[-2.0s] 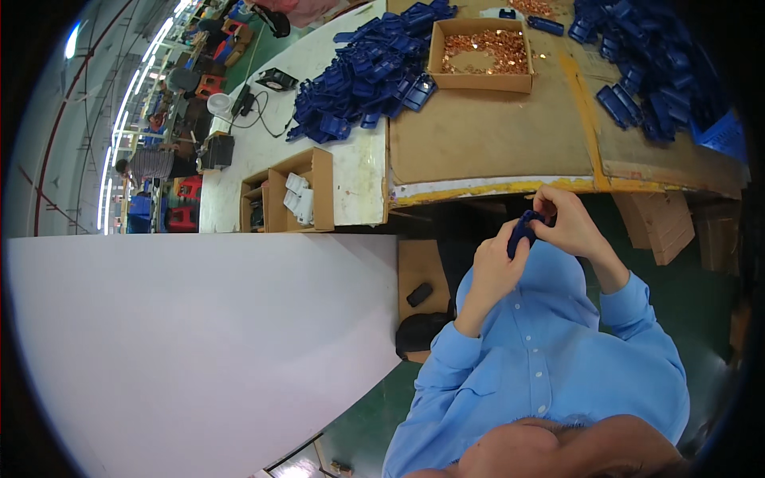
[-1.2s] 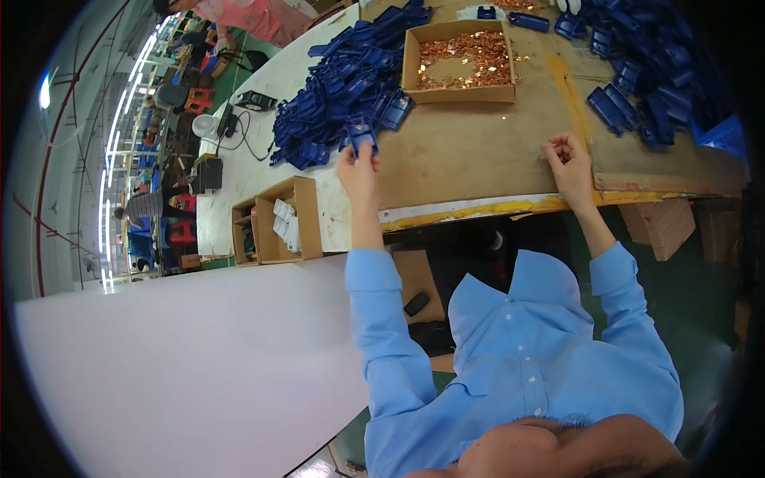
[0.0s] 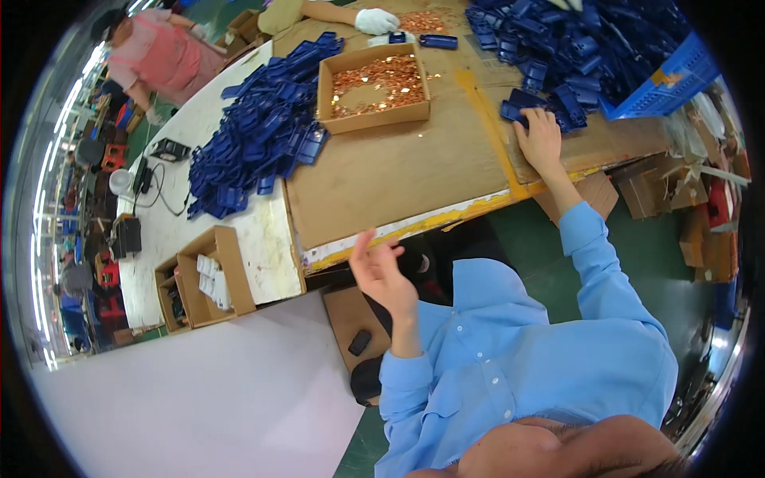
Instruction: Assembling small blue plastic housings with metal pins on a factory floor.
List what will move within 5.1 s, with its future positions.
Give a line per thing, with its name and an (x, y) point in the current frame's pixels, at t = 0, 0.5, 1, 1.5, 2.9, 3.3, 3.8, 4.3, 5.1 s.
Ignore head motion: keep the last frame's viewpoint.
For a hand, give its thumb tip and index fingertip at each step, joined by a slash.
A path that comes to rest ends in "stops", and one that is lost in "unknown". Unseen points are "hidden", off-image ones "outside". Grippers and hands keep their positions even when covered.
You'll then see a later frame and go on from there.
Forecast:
blue plastic housing: (516, 114) (434, 220) (419, 246) (415, 235) (410, 231) (388, 217) (372, 227) (366, 251) (357, 259)
left hand: (381, 246)/(365, 232) (397, 258)/(389, 237) (417, 257)/(407, 235) (415, 248)/(402, 215) (420, 240)/(404, 212) (400, 232)/(376, 198) (387, 235)/(368, 210) (387, 270)/(364, 235) (378, 274)/(357, 242)
right hand: (517, 123)/(523, 113) (447, 234)/(443, 228) (485, 200)/(489, 185) (523, 120)/(531, 103) (526, 117)/(534, 100) (532, 117)/(544, 98) (453, 92)/(451, 77) (383, 80)/(382, 79) (387, 76)/(380, 72)

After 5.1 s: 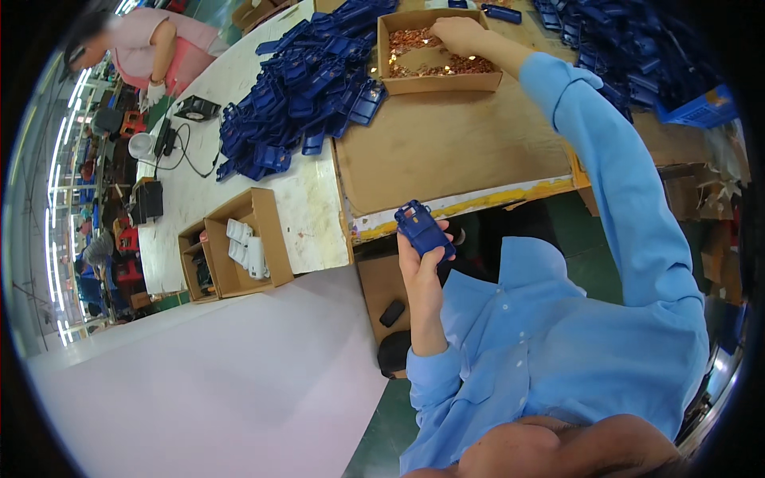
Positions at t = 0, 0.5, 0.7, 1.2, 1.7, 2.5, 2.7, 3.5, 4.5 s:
blue plastic housing: (424, 231) (420, 232) (420, 232) (443, 206) (498, 211) (520, 225) (521, 227) (526, 229) (527, 244)
left hand: (440, 248)/(417, 211) (435, 247)/(414, 213) (434, 247)/(414, 212) (452, 215)/(424, 174) (501, 223)/(486, 176) (519, 226)/(516, 200) (519, 221)/(516, 203) (525, 223)/(522, 208) (528, 239)/(530, 222)
right hand: (448, 41)/(439, 36) (449, 46)/(443, 43) (445, 45)/(439, 37) (479, 146)/(481, 137) (524, 213)/(519, 206) (534, 213)/(541, 189) (539, 215)/(547, 190) (539, 218)/(549, 205) (538, 233)/(552, 219)

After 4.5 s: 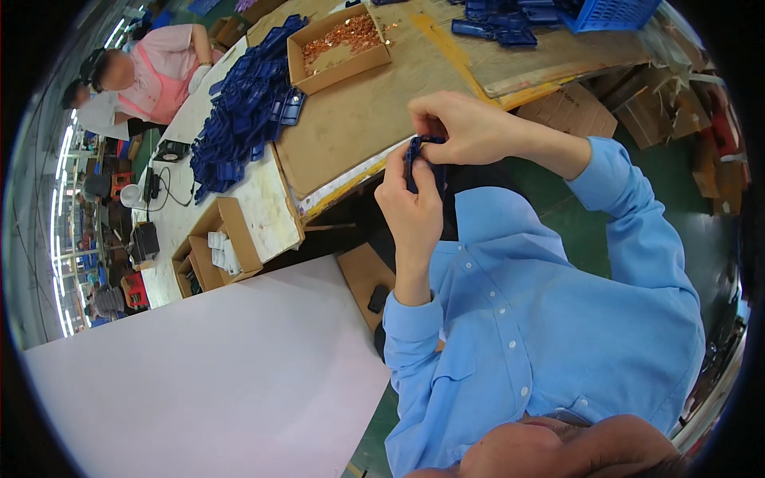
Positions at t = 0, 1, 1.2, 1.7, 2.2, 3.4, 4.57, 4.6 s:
blue plastic housing: (422, 164) (422, 155) (413, 149) (389, 122) (381, 94) (226, 119) hidden hidden
blue plastic housing: (472, 29) (472, 29) (472, 29) (472, 29) (472, 29) (463, 33) (327, 110) (323, 115)
small copper pin: (423, 145) (422, 140) (410, 131) (389, 109) (384, 81) hidden hidden hidden
left hand: (420, 158)/(422, 145) (425, 153)/(422, 139) (415, 145)/(412, 133) (389, 117)/(386, 105) (385, 90)/(383, 85) (233, 107)/(221, 116) (337, 126)/(335, 118) (332, 131)/(329, 123)
right hand: (426, 149)/(436, 133) (428, 142)/(430, 128) (417, 135)/(419, 122) (395, 113)/(395, 104) (389, 87)/(390, 76) (459, 51)/(455, 46) (356, 32)/(353, 28) (358, 30)/(354, 26)

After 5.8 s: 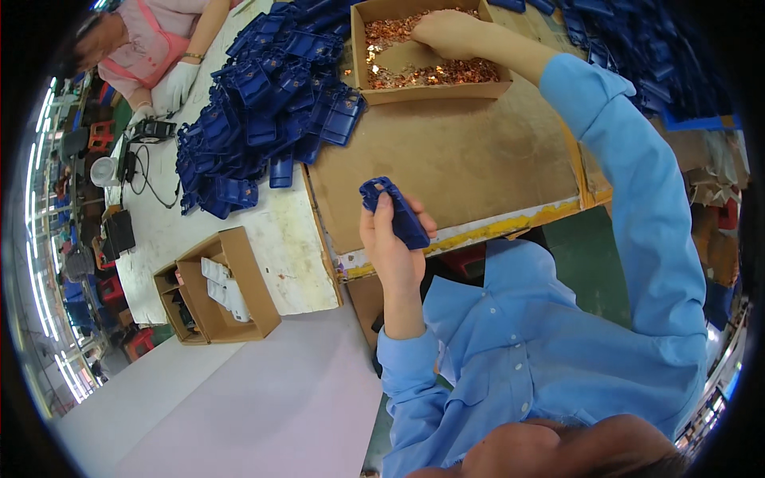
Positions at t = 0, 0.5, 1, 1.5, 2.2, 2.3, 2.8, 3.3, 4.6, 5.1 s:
blue plastic housing: (396, 213) (426, 240) (520, 294) (528, 308) (530, 312) (530, 311) (536, 299) (542, 309) (494, 223) (212, 147)
small copper pin: hidden hidden hidden (490, 234) (495, 239) (495, 240) (503, 233) (508, 242) hidden hidden
left hand: (379, 198)/(392, 187) (402, 207)/(410, 193) (475, 239)/(483, 204) (487, 255)/(480, 220) (488, 252)/(483, 222) (490, 251)/(487, 223) (496, 246)/(495, 222) (502, 252)/(497, 223) (447, 204)/(431, 184) (217, 128)/(209, 138)
right hand: (438, 43)/(434, 41) (451, 98)/(454, 96) (493, 231)/(494, 222) (498, 242)/(507, 209) (505, 249)/(517, 228) (505, 248)/(519, 228) (508, 240)/(521, 223) (518, 252)/(528, 234) (499, 188)/(502, 164) (606, 103)/(615, 86)

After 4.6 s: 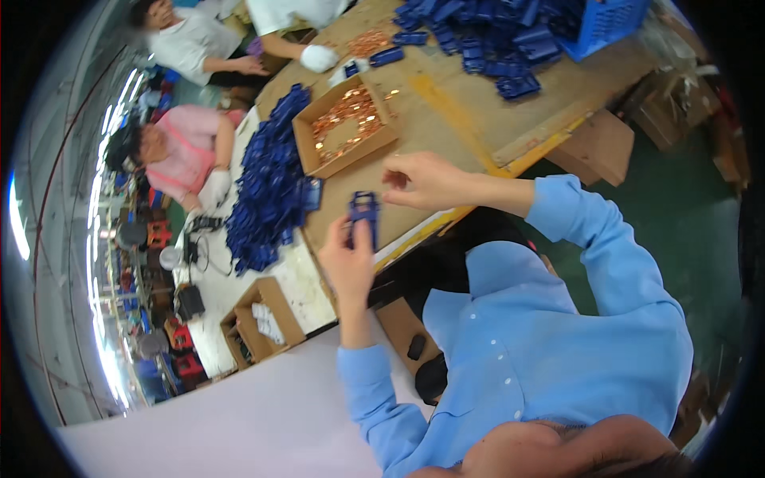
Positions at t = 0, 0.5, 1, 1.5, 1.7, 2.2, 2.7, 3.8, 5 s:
blue plastic housing: (363, 220) (243, 229) hidden hidden hidden hidden hidden hidden hidden
blue plastic housing: (518, 86) (518, 86) (503, 85) (494, 69) (447, 84) (426, 259) (391, 238) (337, 228) (301, 216)
left hand: (362, 222)/(353, 214) (245, 216)/(243, 223) (251, 214)/(240, 221) (336, 237)/(322, 233) (369, 241)/(357, 232) (404, 233)/(411, 219) (383, 236)/(381, 228) (346, 230)/(346, 226) (312, 215)/(317, 211)
right hand: (390, 200)/(391, 183) (500, 82)/(499, 63) (503, 86)/(503, 73) (490, 68)/(489, 60) (462, 86)/(457, 78) (430, 253)/(429, 249) (427, 208)/(417, 198) (360, 124)/(357, 123) (364, 134)/(372, 133)

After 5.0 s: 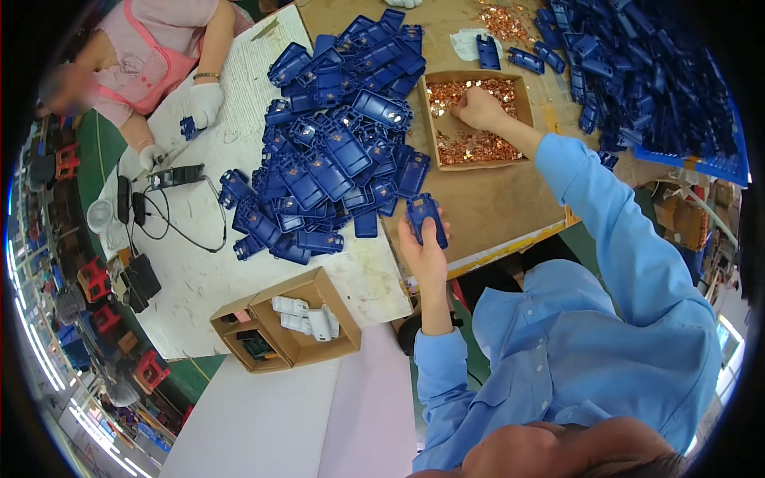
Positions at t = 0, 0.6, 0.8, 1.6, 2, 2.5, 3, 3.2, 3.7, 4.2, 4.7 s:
blue plastic housing: (426, 221) (438, 214) (465, 237) (508, 296) (496, 287) (503, 267) (468, 267) (466, 268) (411, 199) (364, 102) hidden
left hand: (427, 216)/(421, 206) (443, 217)/(431, 189) (477, 246)/(461, 206) (506, 285)/(514, 266) (493, 275)/(498, 259) (510, 258)/(515, 250) (472, 258)/(477, 247) (468, 262)/(471, 250) (409, 285)/(401, 276) (426, 312)/(420, 324) (422, 311)/(421, 324)
right hand: (458, 113)/(463, 114) (453, 208)/(458, 200) (475, 230)/(482, 221) (528, 294)/(538, 269) (509, 283)/(521, 262) (515, 256)/(523, 238) (478, 258)/(486, 242) (473, 262)/(481, 246) (413, 185)/(415, 169) (362, 110)/(366, 95) (479, 155)/(477, 144)

